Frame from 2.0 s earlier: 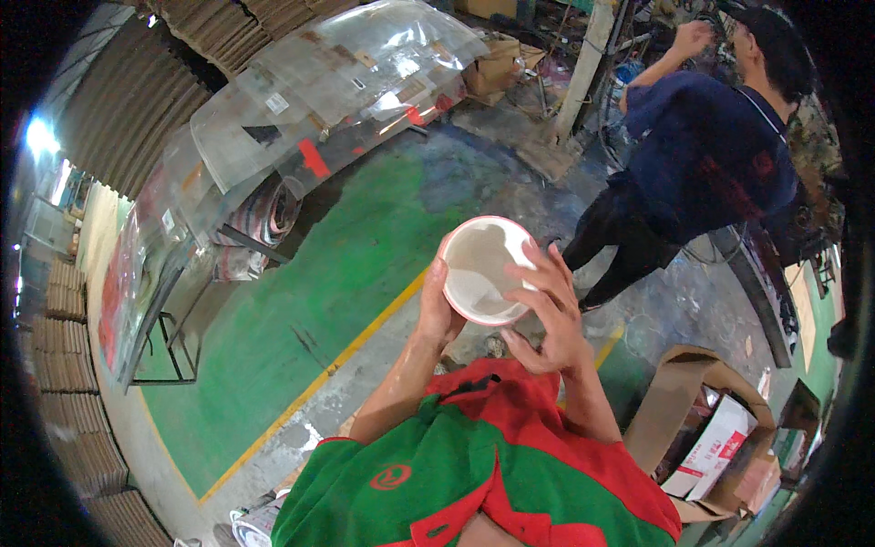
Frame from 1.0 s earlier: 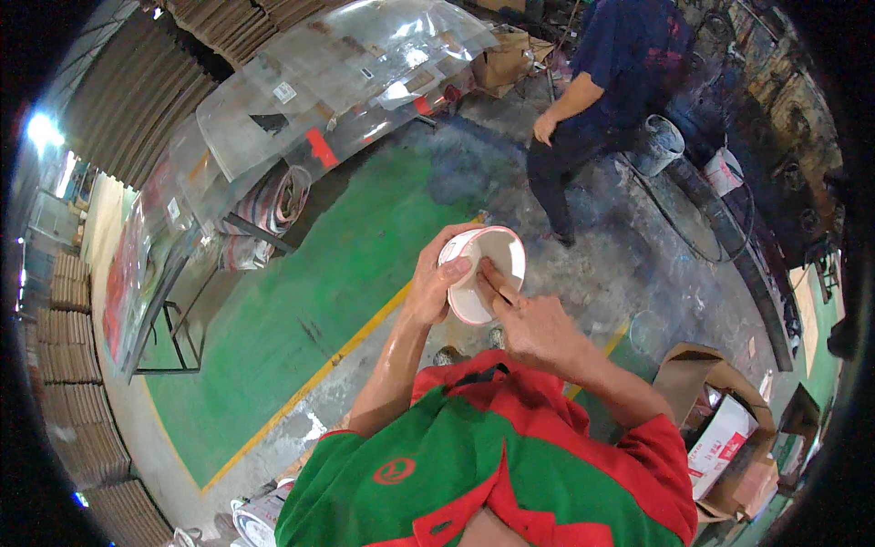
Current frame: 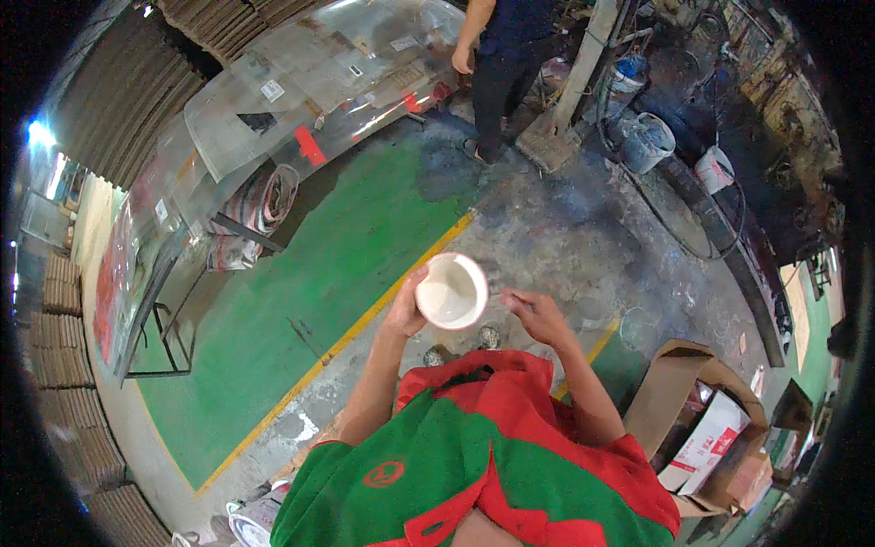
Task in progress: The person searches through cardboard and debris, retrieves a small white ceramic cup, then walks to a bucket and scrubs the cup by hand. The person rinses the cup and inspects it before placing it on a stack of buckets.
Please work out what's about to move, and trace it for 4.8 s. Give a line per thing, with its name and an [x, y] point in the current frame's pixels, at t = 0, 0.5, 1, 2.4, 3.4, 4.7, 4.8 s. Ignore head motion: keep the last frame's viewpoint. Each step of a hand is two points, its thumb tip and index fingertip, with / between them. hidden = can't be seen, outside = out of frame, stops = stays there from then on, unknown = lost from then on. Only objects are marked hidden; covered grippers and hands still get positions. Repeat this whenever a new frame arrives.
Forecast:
small white cup: [451, 290] [375, 416] [362, 446] outside hidden hidden hidden
left hand: [417, 268]/[443, 262] [369, 392]/[360, 405] [359, 437]/[349, 453] [394, 523]/[403, 517] [412, 373]/[419, 370] [439, 173]/[440, 186] [429, 169]/[426, 182]
right hand: [517, 308]/[514, 297] [536, 376]/[536, 386] [463, 314]/[476, 313] [479, 396]/[487, 383] [551, 368]/[553, 363] [493, 196]/[487, 186] [494, 182]/[488, 171]

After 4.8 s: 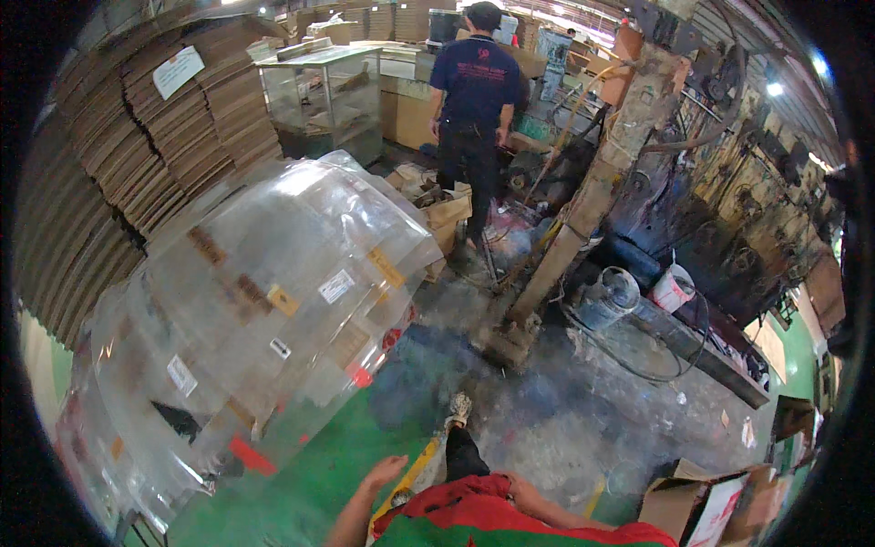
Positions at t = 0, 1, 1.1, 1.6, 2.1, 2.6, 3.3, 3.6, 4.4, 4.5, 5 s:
long open cardboard box of scraps: [528, 66] [528, 66] [528, 66] [528, 66] [528, 66] [528, 66] [528, 66] [500, 51] [508, 49] [514, 50] [517, 62]
left hand: [407, 458]/[403, 462] [489, 253]/[484, 261] [485, 235]/[480, 244] [446, 197]/[443, 205] [449, 177]/[448, 185] [443, 161]/[441, 170] [448, 157]/[447, 164] [463, 135]/[461, 142] [474, 96]/[472, 101] [484, 81]/[483, 86] [497, 52]/[493, 57]
right hand: [497, 496]/[488, 482] [526, 291]/[531, 295] [504, 262]/[506, 264] [499, 214]/[504, 220] [488, 193]/[490, 197] [497, 167]/[497, 170] [526, 56]/[532, 55] [523, 57]/[527, 61] [540, 45]/[542, 50] [542, 50]/[543, 55] [550, 63]/[553, 65]

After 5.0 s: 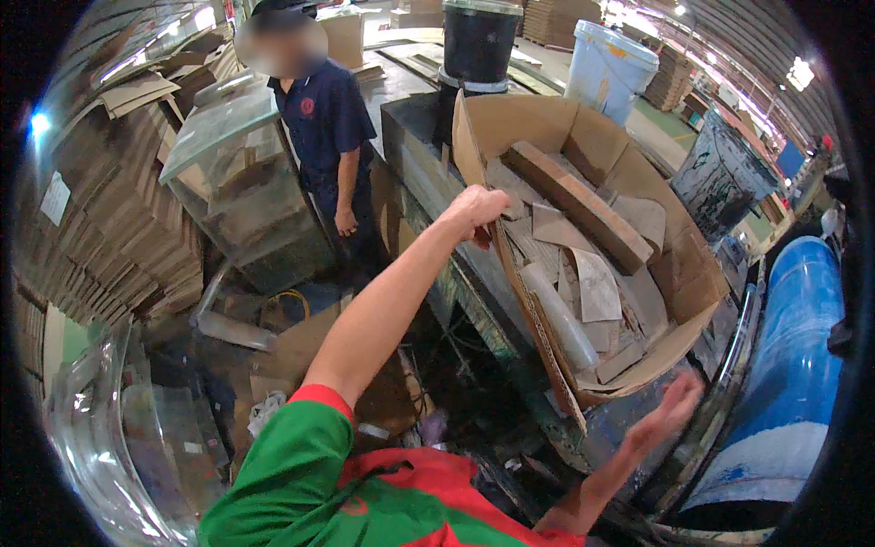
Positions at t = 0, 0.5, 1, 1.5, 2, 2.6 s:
long open cardboard box of scraps: [585, 249] [578, 258] [499, 375] [297, 490] [286, 464] [262, 438]
left hand: [510, 202]/[497, 213] [499, 216]/[496, 218] [462, 356]/[464, 343] [355, 510]/[362, 492] [318, 499]/[304, 480] [249, 478]/[239, 468]
right hand: [670, 376]/[680, 368] [691, 327]/[689, 332] [749, 415]/[749, 401] [648, 480]/[653, 469] [572, 429]/[571, 418] [415, 398]/[415, 385]

